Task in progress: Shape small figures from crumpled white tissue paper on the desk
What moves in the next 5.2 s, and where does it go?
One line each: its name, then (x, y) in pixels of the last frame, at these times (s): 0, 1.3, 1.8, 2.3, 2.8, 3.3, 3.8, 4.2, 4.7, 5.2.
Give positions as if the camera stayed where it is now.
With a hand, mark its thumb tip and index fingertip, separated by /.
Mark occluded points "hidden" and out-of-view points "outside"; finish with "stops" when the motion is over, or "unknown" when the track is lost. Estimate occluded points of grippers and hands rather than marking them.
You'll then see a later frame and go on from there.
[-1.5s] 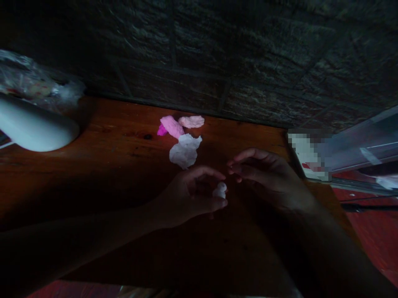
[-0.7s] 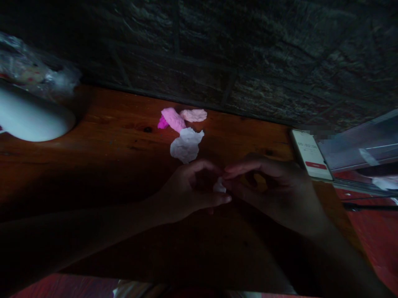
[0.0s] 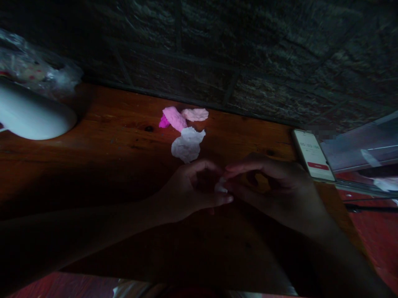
small white tissue figure: (221, 186) (222, 186) (224, 181) (222, 182) (222, 184) (222, 184) (225, 196) (226, 195) (224, 192) (221, 182)
left hand: (236, 202)/(223, 180) (234, 198)/(225, 181) (234, 195)/(227, 176) (233, 197)/(222, 178) (234, 200)/(222, 180) (235, 202)/(222, 181) (237, 219)/(227, 194) (236, 221)/(228, 194) (237, 215)/(227, 189) (236, 196)/(224, 180)
right hand: (228, 187)/(223, 175) (235, 186)/(221, 187) (237, 184)/(227, 172) (234, 182)/(231, 178) (228, 185)/(227, 183) (228, 184)/(229, 185) (203, 149)/(200, 149) (191, 146)/(191, 150) (196, 136)/(198, 144) (228, 173)/(227, 180)

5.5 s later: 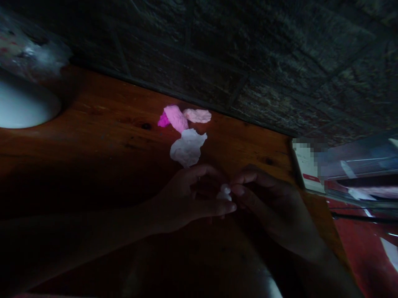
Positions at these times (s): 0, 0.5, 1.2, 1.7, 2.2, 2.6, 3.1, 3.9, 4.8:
small white tissue figure: (225, 193) (224, 194) (224, 191) (225, 194) (225, 196) (226, 197) (225, 196) (230, 216) (230, 214)
left hand: (241, 213)/(226, 190) (241, 214)/(226, 192) (239, 204)/(226, 188) (241, 212)/(228, 190) (242, 215)/(229, 194) (243, 216)/(229, 194) (243, 217)/(228, 194) (244, 244)/(234, 215) (243, 242)/(233, 213)
right hand: (231, 190)/(230, 193) (233, 194)/(229, 193) (268, 174)/(268, 175) (263, 175)/(257, 183) (254, 184)/(256, 172) (255, 181)/(258, 160) (251, 178)/(252, 160) (195, 157)/(196, 156) (217, 144)/(219, 145)

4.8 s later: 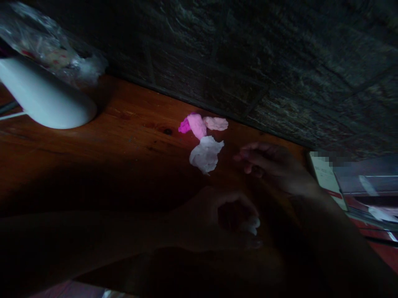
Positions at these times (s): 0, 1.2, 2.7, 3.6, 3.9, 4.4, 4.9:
tiny white tissue bit: hidden (220, 176) (251, 178) (249, 172) hidden hidden hidden
left hand: (269, 255)/(254, 223) (268, 257)/(256, 228) (269, 247)/(255, 218) (269, 249)/(255, 220) (267, 246)/(255, 219) stops
right hand: (239, 153)/(239, 153) (232, 179)/(234, 175) (245, 173)/(238, 162) (251, 180)/(253, 166) (257, 174)/(255, 162) (260, 176)/(262, 162) (271, 176)/(268, 162)

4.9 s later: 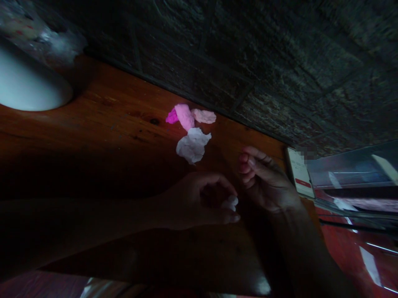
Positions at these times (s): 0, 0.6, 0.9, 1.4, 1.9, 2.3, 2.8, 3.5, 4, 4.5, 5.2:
small white tissue figure: (231, 203) (227, 190) (224, 182) (224, 181) (225, 177) (225, 176) (224, 178) (225, 178) (225, 179) (226, 179) (228, 181)
left hand: (241, 222)/(234, 201) (239, 206)/(229, 187) (236, 197)/(225, 179) (234, 196)/(225, 177) (235, 193)/(224, 174) (234, 190)/(224, 173) (234, 192)/(224, 174) (233, 192)/(225, 174) (234, 194)/(226, 176) (234, 196)/(226, 175) (234, 198)/(228, 176)
right hand: (247, 160)/(246, 149) (275, 181)/(276, 161) (278, 183)/(274, 163) (269, 177)/(259, 167) (278, 179)/(264, 162) (269, 174)/(266, 160) (272, 181)/(269, 170) (263, 179)/(265, 170) (256, 180)/(259, 168) (257, 178)/(253, 166) (234, 181)/(238, 173)

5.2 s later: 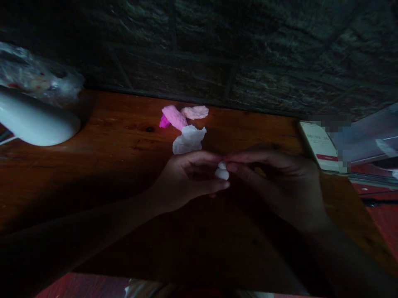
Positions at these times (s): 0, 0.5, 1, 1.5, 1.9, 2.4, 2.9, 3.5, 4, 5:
small white tissue figure: (222, 171) (221, 171) (216, 162) (217, 164) (218, 168) (222, 176) (221, 177) (224, 178) (225, 181) (223, 177)
tiny white tissue bit: (223, 162) (227, 169) (231, 176) (229, 173) (228, 171) (226, 169) (226, 170) (229, 171) (230, 174) hidden
left hand: (231, 188)/(223, 166) (232, 187)/(225, 166) (227, 174)/(217, 156) (228, 177)/(219, 159) (229, 184)/(222, 164) (228, 193)/(227, 172) (230, 193)/(228, 171) (233, 196)/(228, 174) (231, 200)/(229, 175) (229, 194)/(227, 170)
right hand: (228, 170)/(228, 160) (230, 166)/(229, 154) (238, 168)/(233, 164) (231, 178)/(227, 180) (233, 175)/(231, 175) (229, 174)/(230, 174) (228, 177)/(227, 173) (236, 176)/(227, 175) (231, 180)/(232, 178) (234, 176)/(228, 177)

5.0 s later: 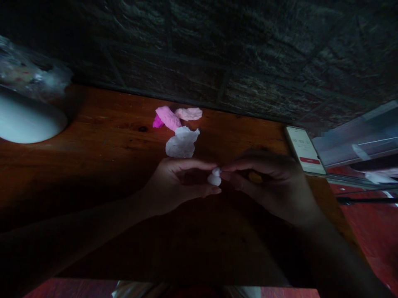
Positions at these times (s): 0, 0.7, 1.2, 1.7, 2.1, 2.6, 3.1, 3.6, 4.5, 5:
small white tissue figure: (215, 177) (215, 175) (216, 178) (214, 178) (215, 179) (216, 173) (216, 176) (216, 180) (219, 174) (222, 174)
left hand: (220, 193)/(219, 171) (222, 192)/(219, 170) (220, 197)/(220, 174) (219, 191)/(220, 175) (219, 193)/(221, 177) (224, 190)/(220, 167) (224, 193)/(221, 171) (222, 170)/(224, 176) (223, 178)/(226, 166) (226, 180)/(230, 167)
right hand: (224, 176)/(219, 178) (225, 174)/(220, 170) (225, 177)/(220, 174) (222, 175)/(218, 175) (219, 176)/(217, 176) (236, 164)/(230, 161) (227, 174)/(219, 174) (225, 178)/(220, 175) (227, 168)/(222, 163) (227, 166)/(223, 157)

